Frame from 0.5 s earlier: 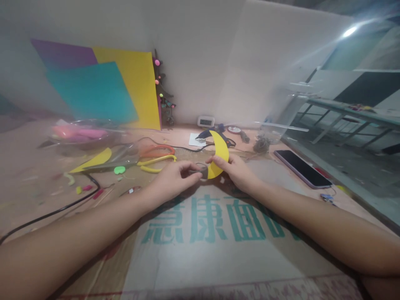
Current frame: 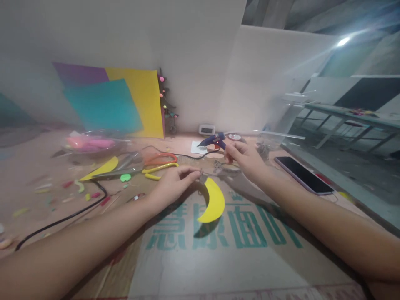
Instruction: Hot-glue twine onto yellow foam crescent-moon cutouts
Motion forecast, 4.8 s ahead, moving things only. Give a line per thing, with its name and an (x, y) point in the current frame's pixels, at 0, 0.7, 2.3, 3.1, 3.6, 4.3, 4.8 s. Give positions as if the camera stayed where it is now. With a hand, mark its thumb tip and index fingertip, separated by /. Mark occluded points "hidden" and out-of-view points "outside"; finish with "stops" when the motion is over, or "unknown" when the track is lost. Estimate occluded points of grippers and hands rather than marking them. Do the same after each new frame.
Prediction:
yellow foam crescent with gray tip: (216, 198) (210, 196) (213, 191) (213, 193) (222, 188) (214, 192) (212, 191)
blue hot glue gun: (214, 138) (214, 138) (214, 138) (214, 140) (237, 130) (239, 177) (238, 178)
length of brown twine: (217, 162) (211, 171) (229, 166) (217, 167) stops
left hand: (200, 173)/(202, 175) (198, 171)/(200, 171) (198, 169)/(198, 174) (198, 170)/(198, 176) (200, 173)/(198, 183) (194, 171)/(189, 181) (195, 172)/(190, 181)
right hand: (225, 145)/(227, 157) (213, 168)/(214, 167) unknown

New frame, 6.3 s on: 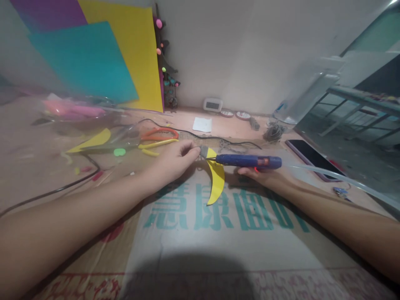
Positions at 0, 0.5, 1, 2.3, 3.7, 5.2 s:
blue hot glue gun: (247, 161) (248, 158) (248, 156) hidden (249, 155) (255, 116)

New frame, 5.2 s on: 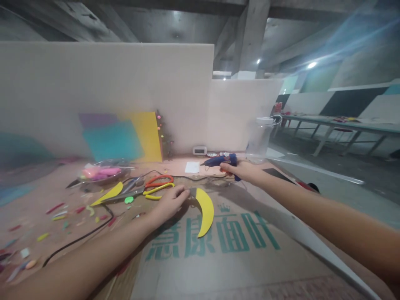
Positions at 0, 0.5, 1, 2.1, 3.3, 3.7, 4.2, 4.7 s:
yellow foam crescent with gray tip: (207, 207) (206, 207) (206, 205) (202, 207) (201, 205) (200, 206) (200, 210) (200, 212)
blue hot glue gun: (222, 161) (203, 158) (203, 160) stops
length of brown twine: (218, 182) (218, 182) (218, 182) (198, 196) (201, 183) (198, 190) (196, 194) (196, 193)
right hand: (220, 164)/(222, 172) (202, 161)/(206, 164) (212, 166)/(214, 166) (199, 195)/(200, 197) (196, 193)/(200, 199) (200, 192)/(200, 190) (200, 191)/(201, 192) (201, 189)/(201, 190)

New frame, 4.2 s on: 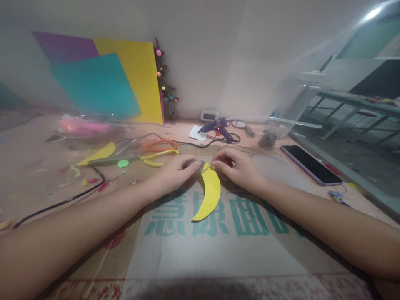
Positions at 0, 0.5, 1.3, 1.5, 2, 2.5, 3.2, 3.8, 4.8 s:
yellow foam crescent with gray tip: (212, 184) (212, 187) (214, 191) (216, 183) (220, 175) (219, 178) (219, 179) (222, 173) (227, 163)
length of brown twine: (210, 165) (210, 165) (210, 166) (215, 156) (246, 153) stops
left hand: (203, 162)/(194, 174) (204, 165)/(194, 176) (206, 169)/(196, 179) (204, 163)/(197, 175) (199, 156)/(195, 169) (203, 162)/(200, 166) (203, 161)/(202, 165) (194, 150)/(196, 165) (192, 147)/(192, 154)
right hand: (213, 162)/(214, 163) (215, 159)/(214, 161) (212, 162)/(210, 164) (216, 156)/(211, 151) (214, 159)/(219, 169) (212, 162)/(217, 171) (211, 163)/(217, 173) (216, 157)/(220, 167) (223, 145)/(222, 154)

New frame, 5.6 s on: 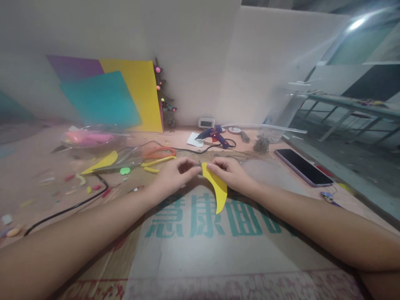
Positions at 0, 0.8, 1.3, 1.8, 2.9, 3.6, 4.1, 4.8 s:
yellow foam crescent with gray tip: (219, 184) (217, 184) (217, 187) (217, 187) (219, 178) (216, 178) (217, 179) (215, 176)
left hand: (202, 167)/(198, 170) (191, 159)/(196, 162) (201, 169)/(198, 171) (198, 164)/(192, 174) (193, 159)/(185, 164) (195, 161)/(192, 170) (195, 160)/(191, 172) (198, 163)/(196, 168)
right hand: (208, 166)/(213, 175) (208, 167)/(213, 175) (206, 169)/(210, 177) (207, 170)/(208, 176) (210, 163)/(214, 169) (210, 162)/(214, 169) (215, 153)/(212, 153) (209, 162)/(213, 169)

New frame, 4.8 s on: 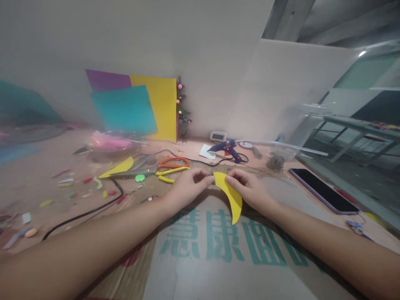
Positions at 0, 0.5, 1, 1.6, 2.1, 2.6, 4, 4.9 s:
yellow foam crescent with gray tip: (231, 193) (233, 176) (228, 181) (227, 178) (237, 184) (243, 190) (228, 174) (230, 177)
blue hot glue gun: (224, 147) (224, 147) (224, 147) (224, 147) (224, 147) (224, 147) (224, 147) (236, 147)
length of brown twine: (250, 170) (250, 170) (250, 170) (251, 173) (252, 174) (236, 175) (251, 176) (249, 196)
left hand: (215, 177)/(211, 182) (206, 165)/(206, 179) (210, 168)/(208, 186) (211, 172)/(202, 183) (215, 178)/(206, 186) (219, 186)/(210, 195) (212, 176)/(205, 186) (214, 179)/(204, 189)
right hand: (226, 178)/(229, 184) (234, 167)/(232, 172) (236, 181)/(232, 182) (238, 170)/(228, 154) (238, 160)/(230, 156) (237, 175)/(235, 176) (270, 157)/(263, 158) (234, 156)/(234, 154)

